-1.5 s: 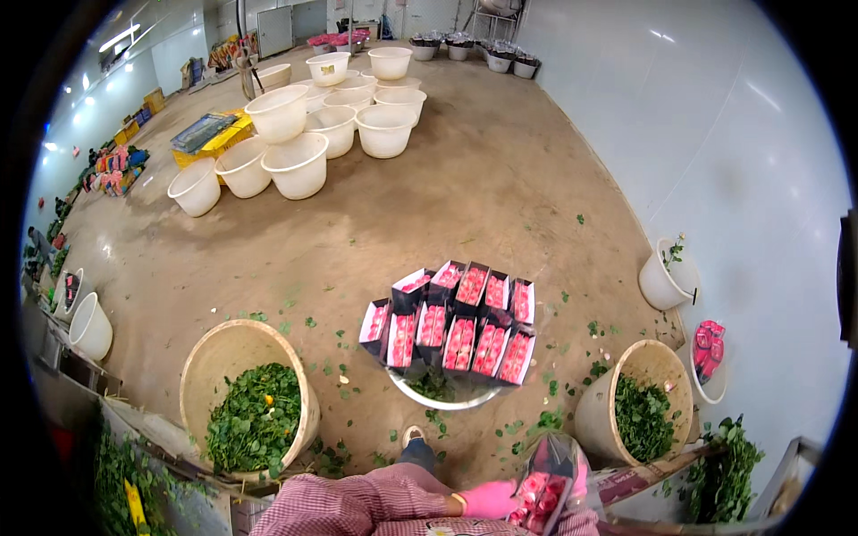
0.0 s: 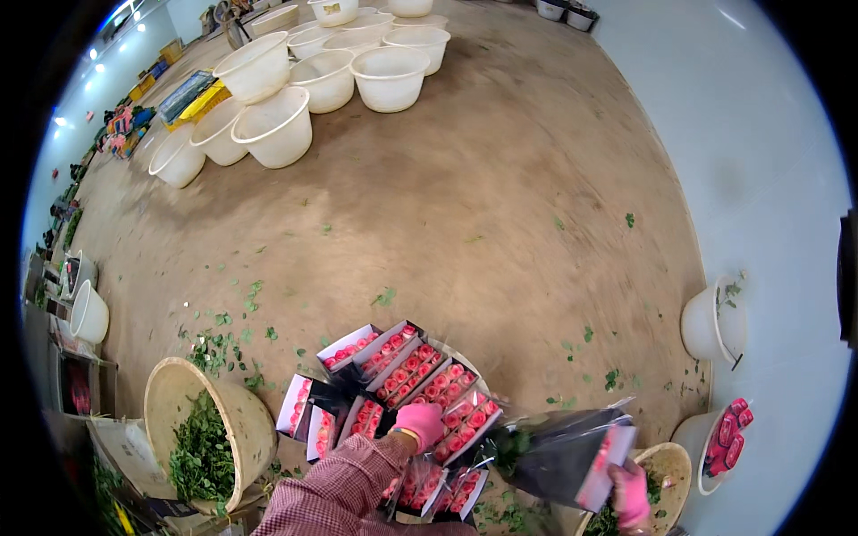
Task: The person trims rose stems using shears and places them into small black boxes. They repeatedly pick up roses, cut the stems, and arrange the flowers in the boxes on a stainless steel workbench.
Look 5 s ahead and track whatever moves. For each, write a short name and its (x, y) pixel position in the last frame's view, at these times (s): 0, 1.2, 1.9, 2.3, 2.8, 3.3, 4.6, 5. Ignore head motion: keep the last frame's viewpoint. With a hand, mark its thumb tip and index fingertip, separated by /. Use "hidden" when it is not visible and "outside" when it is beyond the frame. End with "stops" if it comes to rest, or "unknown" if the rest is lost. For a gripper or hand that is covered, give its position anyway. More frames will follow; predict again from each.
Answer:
rose bouquet in black wrapping: (574, 458) (416, 374) hidden hidden hidden hidden hidden hidden
long-handled stem cutter blade: hidden hidden outside outside (161, 518) (155, 507) (157, 475) (161, 476)
left hand: (442, 420)/(435, 416) (346, 369)/(344, 369) outside outside outside outside unknown
right hand: (612, 467)/(608, 457) (429, 347)/(429, 336) (389, 473)/(379, 457) (216, 530)/(202, 509) (212, 531)/(210, 518) (211, 530)/(206, 515) (228, 525)/(222, 514) outside/(226, 526)

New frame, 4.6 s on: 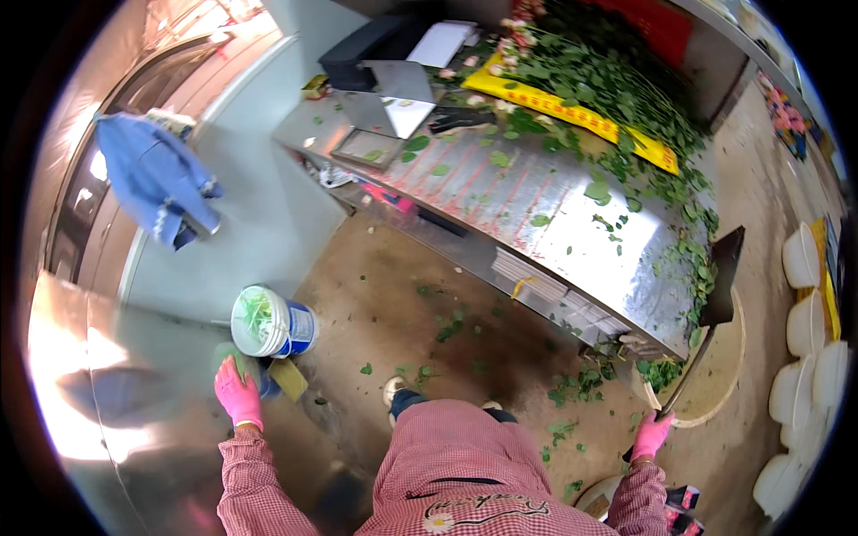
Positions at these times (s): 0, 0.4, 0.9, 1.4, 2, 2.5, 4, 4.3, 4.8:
long-handled stem cutter blade: (712, 322) (713, 333) (691, 358) (676, 344) (691, 327) (723, 288) stops
black wrapping sheet: (375, 40) (375, 40) (375, 40) (375, 40) (375, 40) (375, 40) (411, 95) (418, 125) (388, 127)
left hand: (249, 377)/(232, 358) (421, 389)/(418, 362) (562, 271)/(572, 242) (559, 264)/(573, 240) (552, 262)/(557, 234) (451, 308)/(458, 288) (366, 130)/(377, 120) (363, 125)/(380, 123) (368, 153)/(391, 132)
right hand: (654, 413)/(664, 409) (650, 422)/(659, 418) (639, 431)/(649, 429) (629, 426)/(641, 425) (638, 425)/(657, 416) (541, 170)/(560, 136) (370, 114)/(373, 97) (391, 136)/(396, 144) (372, 99)/(373, 103)

